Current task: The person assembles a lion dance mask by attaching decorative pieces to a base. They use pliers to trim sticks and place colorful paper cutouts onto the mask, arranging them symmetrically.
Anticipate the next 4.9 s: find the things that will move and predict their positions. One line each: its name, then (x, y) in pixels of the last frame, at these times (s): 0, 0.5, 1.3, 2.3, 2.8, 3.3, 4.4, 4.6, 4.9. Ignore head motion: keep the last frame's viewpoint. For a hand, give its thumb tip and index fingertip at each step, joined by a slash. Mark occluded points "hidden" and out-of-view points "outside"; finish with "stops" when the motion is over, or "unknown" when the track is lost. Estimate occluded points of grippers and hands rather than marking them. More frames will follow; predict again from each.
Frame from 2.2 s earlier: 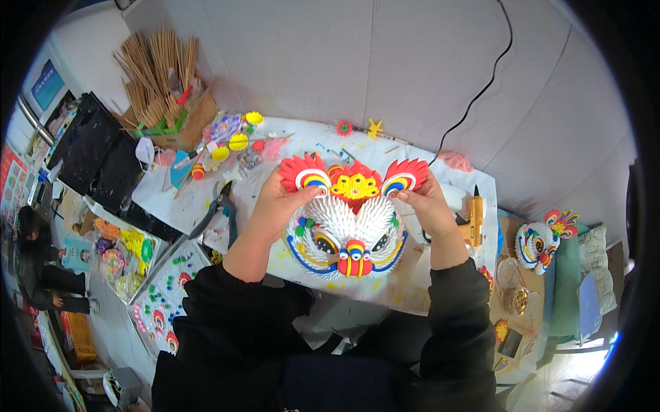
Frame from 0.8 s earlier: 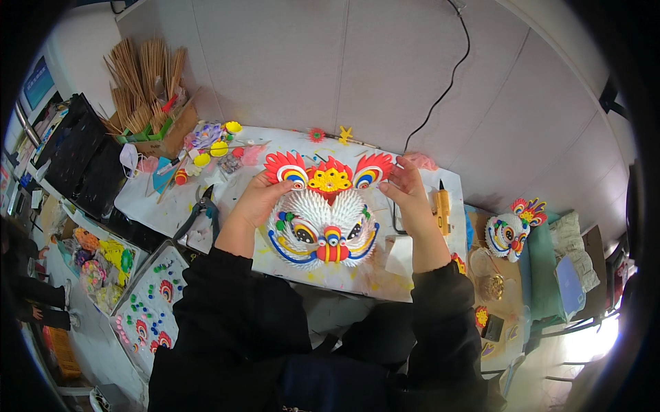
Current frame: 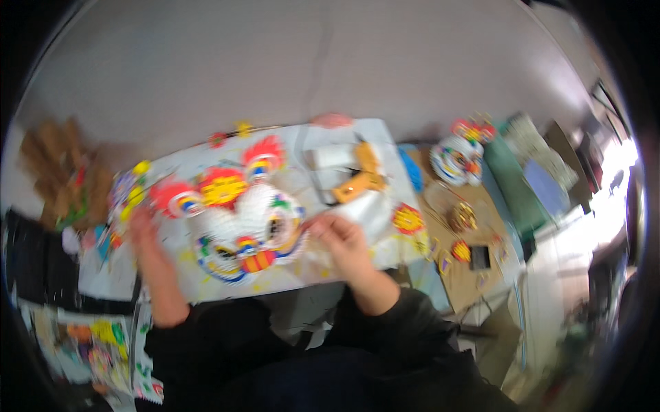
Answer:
purple and yellow antler on stick: (432, 251) (432, 251) (433, 247) (435, 247) (460, 264) (454, 273) (329, 247) (326, 244) (316, 245)
purple and yellow antler on stick: (446, 264) (446, 264) (440, 266) (438, 266) (468, 274) (483, 283) (385, 234) (364, 225) (356, 228)
left hand: (146, 221)/(143, 207) (364, 302)/(366, 275) (419, 286)/(410, 284) (420, 282)/(416, 284) (444, 306)/(441, 310) (437, 320)/(435, 322) (344, 318)/(339, 317) (332, 315)/(331, 313) (322, 310)/(322, 310)
right hand: (312, 227)/(310, 215) (416, 305)/(395, 295) (428, 297)/(429, 300) (429, 299)/(428, 302) (449, 308)/(444, 309) (457, 325)/(452, 327) (351, 310)/(354, 311) (337, 304)/(341, 304) (362, 269)/(360, 234)

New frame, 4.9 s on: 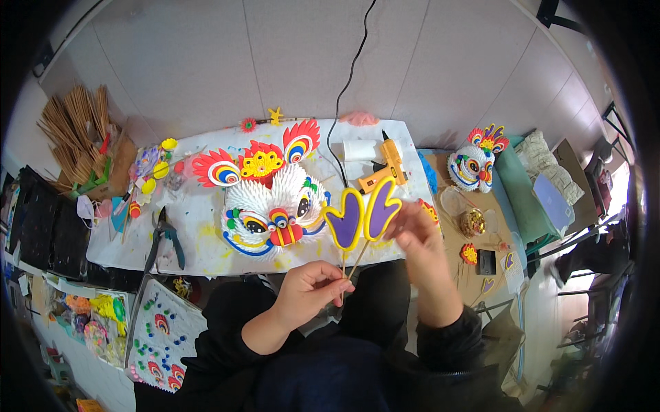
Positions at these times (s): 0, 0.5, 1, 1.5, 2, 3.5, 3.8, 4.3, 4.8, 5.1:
purple and yellow antler on stick: (345, 220) (352, 230) (342, 225) (309, 220) (314, 221) (219, 124) (238, 128) (243, 139) (228, 129) (226, 129)
purple and yellow antler on stick: (381, 210) (387, 217) (379, 214) (392, 212) (390, 214) (288, 86) (285, 89) (274, 106) stops
left hand: (345, 284)/(344, 284) (344, 289)/(344, 289) (343, 287)/(341, 286) (334, 280)/(328, 281) (334, 281)/(329, 280) (240, 165)/(238, 162) (243, 164)/(244, 164) (245, 177)/(249, 174) (245, 183)/(249, 167) (247, 179)/(250, 174)
right hand: (389, 242)/(387, 212) (388, 235)/(380, 212) (367, 257)/(359, 241) (376, 257)/(366, 256) (377, 260)/(369, 259) (283, 122)/(278, 118) (280, 126)/(276, 123) (277, 142)/(273, 143) (277, 159)/(271, 155) (281, 161)/(272, 157)

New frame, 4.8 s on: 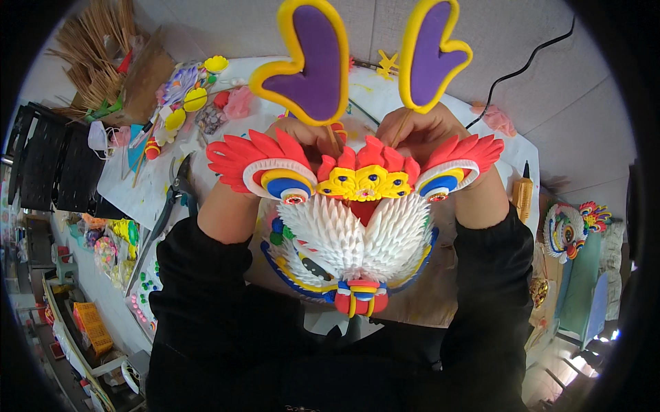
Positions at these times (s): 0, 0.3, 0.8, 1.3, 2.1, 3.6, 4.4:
purple and yellow antler on stick: (309, 70) (302, 66) (348, 83) (365, 89) (324, 88) (335, 86) (356, 96)
purple and yellow antler on stick: (432, 54) (430, 61) (433, 74) (431, 83) (446, 81) (435, 74) (426, 93)
left hand: (320, 189)/(335, 155) (325, 178)/(332, 167) (327, 172)/(336, 163) (326, 171)/(336, 163) (323, 177)/(335, 170) (324, 173)/(337, 167) (304, 182)/(309, 171)
right hand: (393, 164)/(384, 151) (399, 172)/(385, 155) (394, 175)/(385, 165) (397, 177)/(380, 164) (408, 187)/(390, 170) (395, 177)/(389, 168) (391, 172)/(376, 157)

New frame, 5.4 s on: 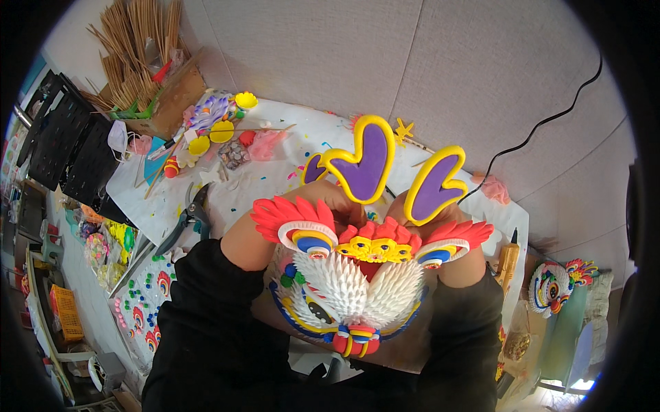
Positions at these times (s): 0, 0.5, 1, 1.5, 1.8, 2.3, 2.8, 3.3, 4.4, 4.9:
large lion dance mask: (355, 288) (355, 288) (355, 288) (355, 288) (356, 280) (358, 270) (341, 305) (342, 299) (367, 325) (367, 325)
purple and yellow antler on stick: (363, 163) (365, 188) (378, 193) (371, 190) (370, 183) (370, 183) (370, 183) (370, 183) (434, 298) (437, 290)
purple and yellow antler on stick: (435, 186) (434, 192) (428, 197) (425, 187) (423, 180) (423, 180) (423, 180) (423, 180) (365, 281) (355, 226)
left hand: (337, 245)/(352, 230) (323, 216)/(310, 204) (295, 213)/(274, 194) (333, 242)/(341, 228) (320, 208)/(331, 197) (329, 199)/(339, 205) (297, 259)/(306, 255) (301, 329)/(309, 326) (362, 316)/(360, 310) (354, 325)/(353, 315)
right hand: (413, 229)/(401, 214) (414, 226)/(398, 210) (395, 236)/(377, 218) (400, 236)/(383, 213) (438, 187)/(429, 169) (568, 257)/(557, 218) (414, 339)/(393, 321) (437, 248)/(419, 241) (383, 317)/(389, 312) (382, 316)/(392, 310)

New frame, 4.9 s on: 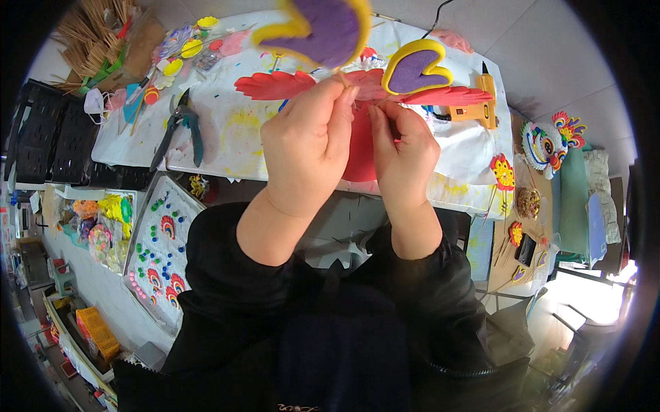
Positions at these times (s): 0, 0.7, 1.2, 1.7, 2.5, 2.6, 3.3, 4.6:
purple and yellow antler on stick: (322, 29) (379, 31) (358, 41) (348, 28) (360, 35) (360, 35) (355, 47) (354, 49)
left hand: (348, 99)/(344, 94) (360, 103)/(355, 97) (359, 108)/(354, 103) (356, 104)/(353, 104) (360, 105)/(356, 107) (360, 105)/(356, 107) (361, 105)/(355, 108) (363, 102)/(353, 112)

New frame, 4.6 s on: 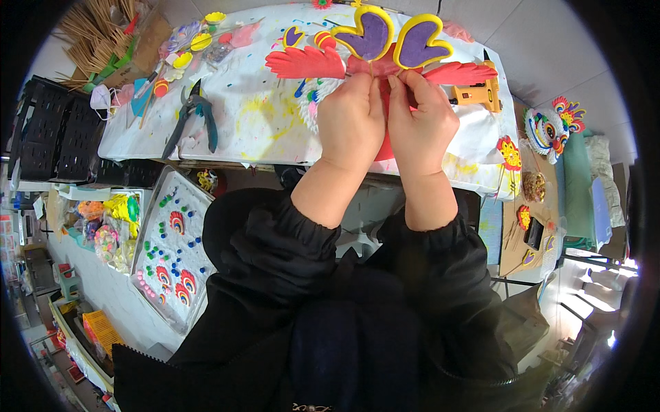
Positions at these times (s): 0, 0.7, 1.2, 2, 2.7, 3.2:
purple and yellow antler on stick: (420, 43) (412, 44) (409, 43) (352, 48) (404, 50) (407, 57)
purple and yellow antler on stick: (366, 35) (355, 39) (353, 39) (301, 46) (354, 46) (353, 54)
left hand: (378, 82)/(370, 92) (375, 84)/(367, 91) (374, 83)/(366, 88) (341, 80)/(335, 85) (375, 88)/(369, 90) (374, 88)/(368, 89)
right hand: (397, 80)/(401, 78) (393, 82)/(398, 79) (390, 85)/(396, 81) (361, 91)/(368, 83) (393, 97)/(396, 87) (393, 98)/(398, 89)

